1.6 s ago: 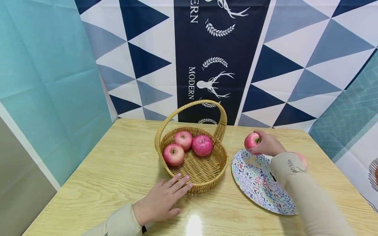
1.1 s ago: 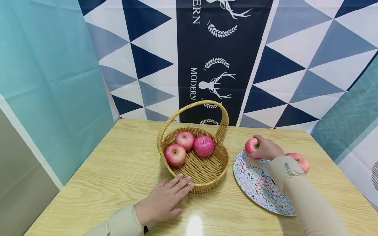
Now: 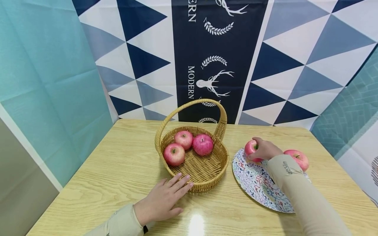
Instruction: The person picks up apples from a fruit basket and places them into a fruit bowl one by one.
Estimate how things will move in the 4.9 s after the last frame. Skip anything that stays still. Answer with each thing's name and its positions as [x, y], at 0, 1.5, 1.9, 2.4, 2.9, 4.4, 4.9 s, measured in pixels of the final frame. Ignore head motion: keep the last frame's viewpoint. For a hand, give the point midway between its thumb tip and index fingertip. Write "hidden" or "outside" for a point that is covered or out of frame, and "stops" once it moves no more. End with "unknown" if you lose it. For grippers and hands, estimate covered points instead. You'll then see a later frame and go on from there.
right hand: [256, 149] [261, 146] [260, 143] [260, 142] [257, 136] [224, 139] [215, 137]

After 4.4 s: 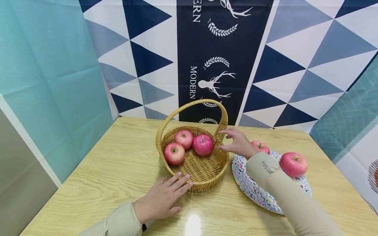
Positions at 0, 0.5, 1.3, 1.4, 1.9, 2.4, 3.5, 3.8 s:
right hand: [225, 140] [215, 137] [209, 133] [208, 133] [205, 138] [203, 143] stops

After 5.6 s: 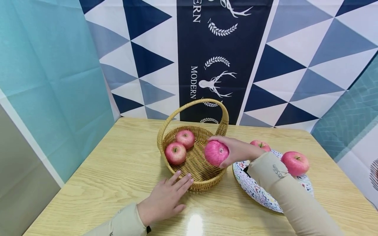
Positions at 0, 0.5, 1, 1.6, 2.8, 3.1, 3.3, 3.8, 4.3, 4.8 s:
large deep pink apple: [217, 153] [235, 154] [259, 158] [283, 178] [307, 184] [306, 184] [305, 186] [303, 185] [300, 184] [301, 183]
right hand: [220, 154] [240, 155] [262, 157] [284, 175] [314, 180] [310, 178] [312, 180] [311, 180] [307, 178] [291, 161]

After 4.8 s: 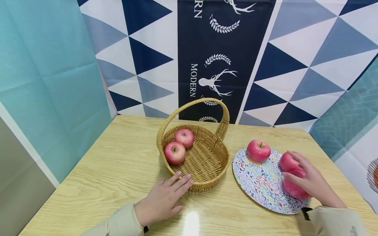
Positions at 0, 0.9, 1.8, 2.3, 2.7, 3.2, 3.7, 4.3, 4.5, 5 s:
right hand: [291, 162] [263, 154] [248, 147] [232, 136] [217, 134] [195, 134] [184, 134] [179, 145] [180, 149] [179, 154]

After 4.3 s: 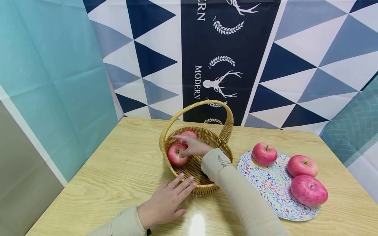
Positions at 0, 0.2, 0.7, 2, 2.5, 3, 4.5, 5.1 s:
red and yellow apple: [178, 155] [178, 155] [177, 156] [183, 159] [183, 156] [183, 151] [203, 156] [222, 155]
right hand: [182, 147] [182, 151] [182, 156] [186, 160] [187, 156] [187, 152] [205, 157] [225, 157]

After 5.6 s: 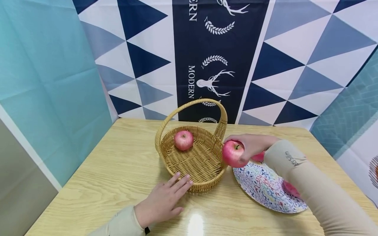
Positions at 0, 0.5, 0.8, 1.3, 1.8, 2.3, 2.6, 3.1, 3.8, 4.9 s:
red and yellow apple: [235, 153] [249, 156] [255, 158] [251, 164] [245, 166] stops
right hand: [237, 155] [251, 156] [256, 159] [252, 166] [248, 168] [247, 167] [251, 166] [247, 162] [230, 144] [206, 137]

